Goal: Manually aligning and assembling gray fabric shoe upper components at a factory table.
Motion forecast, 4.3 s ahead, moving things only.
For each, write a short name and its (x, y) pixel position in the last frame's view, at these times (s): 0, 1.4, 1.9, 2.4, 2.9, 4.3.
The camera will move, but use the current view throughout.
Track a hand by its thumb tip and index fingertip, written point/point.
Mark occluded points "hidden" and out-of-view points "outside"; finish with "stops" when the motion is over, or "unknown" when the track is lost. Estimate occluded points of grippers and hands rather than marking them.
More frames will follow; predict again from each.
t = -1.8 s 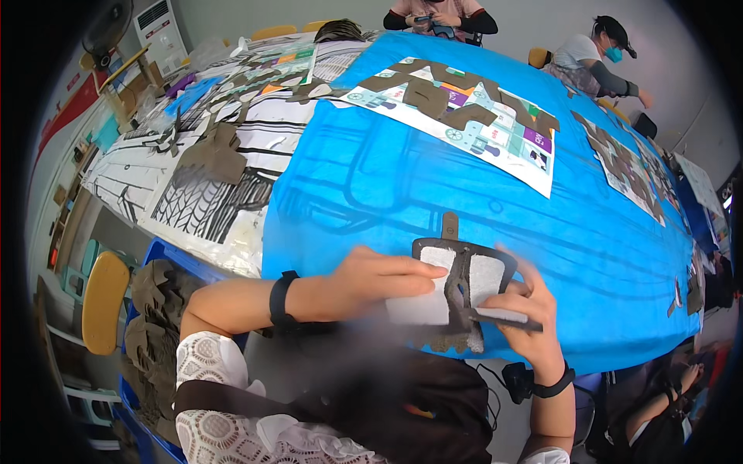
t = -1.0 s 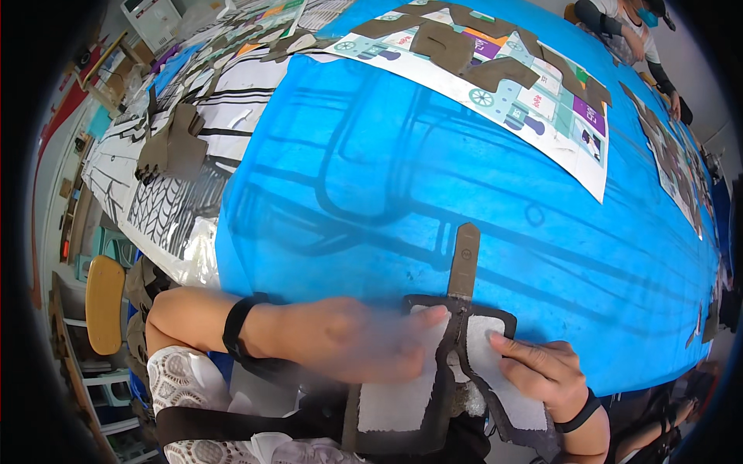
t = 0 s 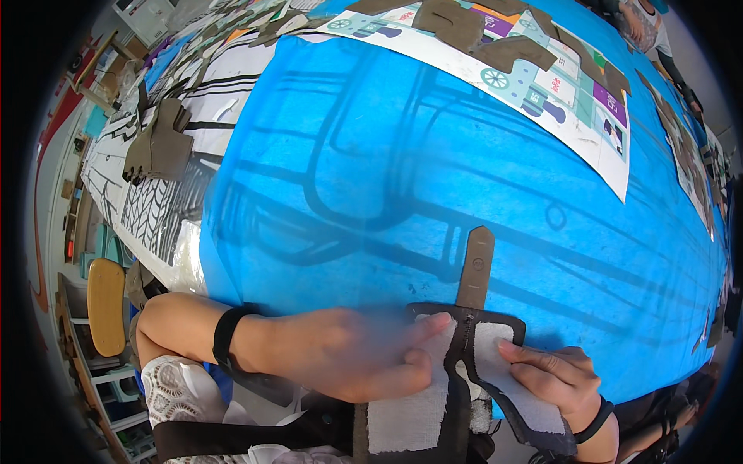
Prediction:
left hand: (402, 354)/(384, 362) (403, 352)/(392, 354) (412, 349)/(398, 350) (412, 350)/(399, 352) (412, 352)/(401, 355) (410, 349)/(404, 346)
right hand: (517, 374)/(519, 375) (502, 378)/(521, 367) (499, 386)/(520, 368) (526, 374)/(526, 370) (512, 389)/(519, 377) (529, 375)/(517, 370)

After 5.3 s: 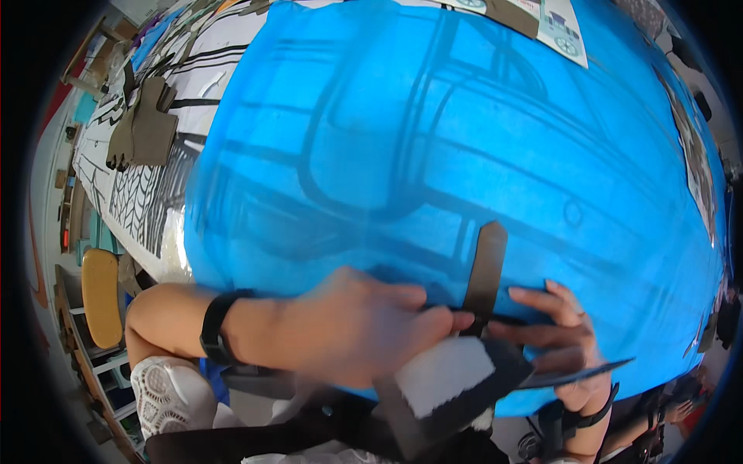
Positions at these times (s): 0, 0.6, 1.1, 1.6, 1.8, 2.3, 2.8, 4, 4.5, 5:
gray-brown fabric shoe upper: (482, 354) (484, 340) (488, 338) (487, 337) (486, 329) (483, 340) (483, 327) (492, 317) (515, 326) (528, 453)
left hand: (417, 347)/(459, 317) (450, 349)/(452, 307) (454, 329)/(449, 281) (456, 346)/(435, 297) (450, 314)/(415, 283) (454, 315)/(443, 273) (456, 300)/(457, 259) (452, 305)/(451, 273) (468, 378)/(266, 281) (455, 462)/outside
right hand: (536, 389)/(533, 374) (564, 340)/(538, 285) (569, 343)/(540, 330) (567, 331)/(537, 318) (567, 337)/(535, 318) (538, 363)/(529, 315) (517, 362)/(535, 331) (538, 329)/(523, 286) (560, 331)/(570, 301) (596, 417)/(624, 383)

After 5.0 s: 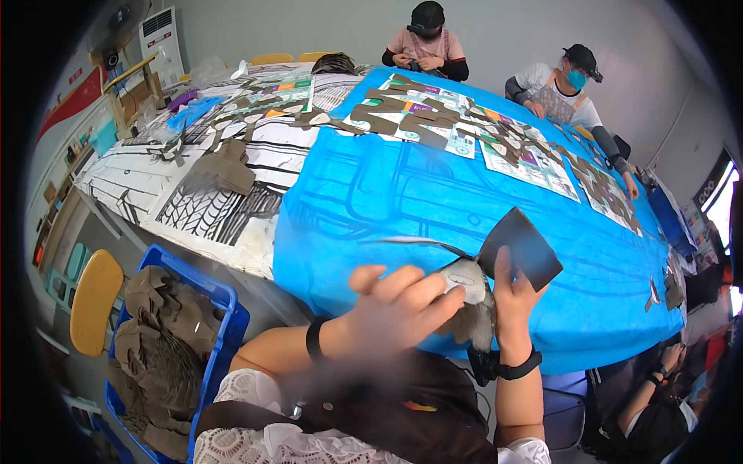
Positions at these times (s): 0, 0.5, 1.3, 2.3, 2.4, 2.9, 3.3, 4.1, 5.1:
gray-brown fabric shoe upper: (478, 267) (487, 272) (488, 291) (482, 303) (482, 303) (478, 305) (478, 305) (480, 332) (480, 337)
left hand: (451, 304)/(462, 290) (474, 339)/(482, 280) (472, 306)/(465, 284) (459, 324)/(456, 308) (458, 325)/(457, 308) (462, 326)/(459, 313) (459, 323)/(460, 313) (463, 348)/(459, 338) (460, 340)/(462, 329)
right hand: (501, 247)/(508, 236) (496, 255)/(500, 270) (506, 278)/(501, 294) (494, 299)/(489, 292) (494, 300)/(488, 293) (492, 301)/(489, 314) (468, 335)/(478, 316) (475, 343)/(475, 335) (473, 360)/(476, 357)

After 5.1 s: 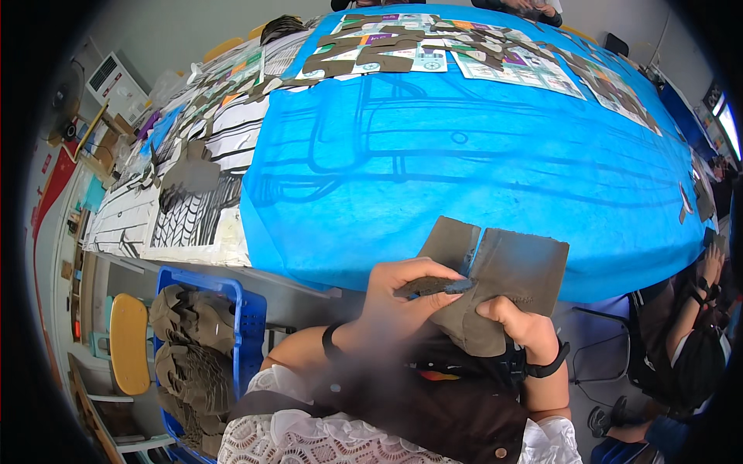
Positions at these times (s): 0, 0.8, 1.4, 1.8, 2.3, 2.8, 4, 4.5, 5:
gray-brown fabric shoe upper: (485, 284) (476, 278) (474, 278) (474, 277) (477, 280) (483, 284) (491, 291) (501, 282) (498, 287)
left hand: (458, 293)/(459, 279) (454, 279)/(443, 269) (451, 269)/(441, 278) (451, 267)/(441, 277) (456, 270)/(452, 269) (462, 275)/(458, 270) (464, 286)/(465, 237) (470, 281)/(481, 244) (482, 262)/(472, 262)
right hand: (482, 313)/(485, 309) (492, 281)/(483, 256) (484, 279)/(485, 279) (482, 279)/(486, 278) (479, 283)/(482, 269) (500, 269)/(487, 262) (519, 272)/(501, 238) (525, 264)/(508, 244) (516, 274)/(490, 253)

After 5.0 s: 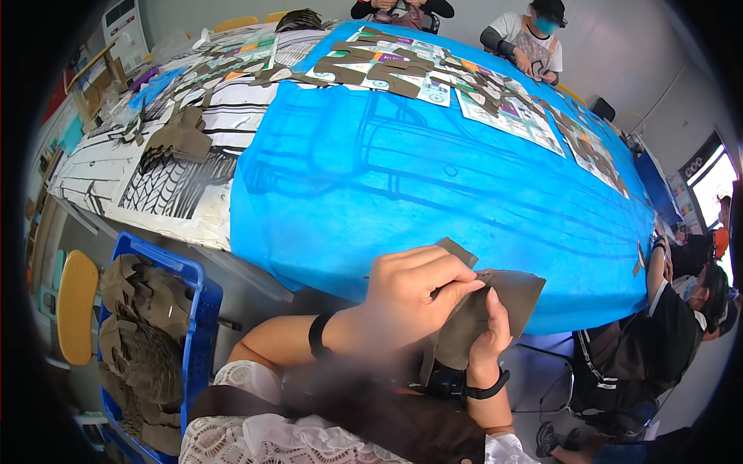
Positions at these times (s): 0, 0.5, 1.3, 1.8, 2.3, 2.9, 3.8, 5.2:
gray-brown fabric shoe upper: (478, 304) (467, 310) (461, 318) (456, 328) (464, 317) (468, 332) (449, 320) (443, 331)
left hand: (472, 280)/(464, 278) (462, 275)/(449, 272) (450, 289)/(449, 269) (448, 297)/(462, 272) (452, 277)/(462, 257) (458, 324)/(478, 293) (443, 290)/(465, 275) (446, 294)/(450, 280)
right hand: (493, 296)/(471, 275) (487, 294)/(461, 273) (482, 310)/(475, 272) (480, 325)/(468, 278) (493, 292)/(481, 300) (494, 298)/(493, 292) (475, 287)/(475, 283) (477, 285)/(471, 273)

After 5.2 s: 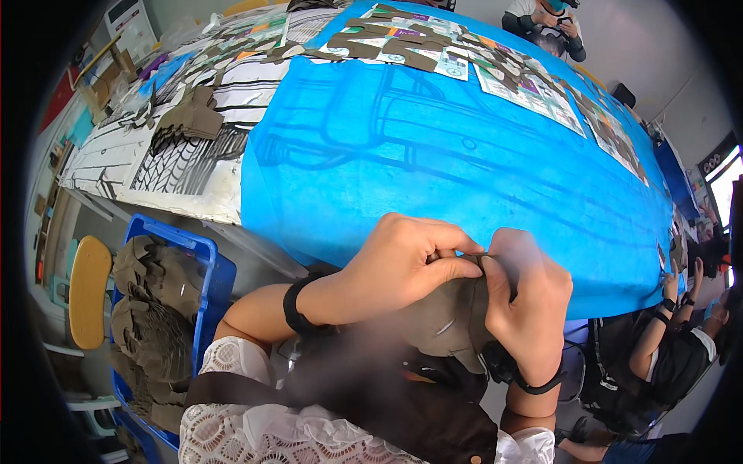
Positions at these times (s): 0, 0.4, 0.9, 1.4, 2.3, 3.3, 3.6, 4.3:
gray-brown fabric shoe upper: (459, 307) (465, 304) (467, 272) (463, 278) (458, 262) (477, 264) (477, 272) (471, 266)
left hand: (462, 268)/(468, 253) (472, 268)/(469, 254) (460, 251)/(450, 241) (450, 260)/(418, 251) (461, 226)/(447, 220) (478, 246)/(478, 230) (485, 259)/(489, 246) (474, 242)/(477, 228)
right hand: (496, 259)/(490, 245) (502, 255)/(501, 228) (487, 273)/(517, 294) (487, 286)/(510, 297) (492, 261)/(492, 252) (490, 262)/(496, 249) (492, 265)/(495, 250) (496, 263)/(501, 250)

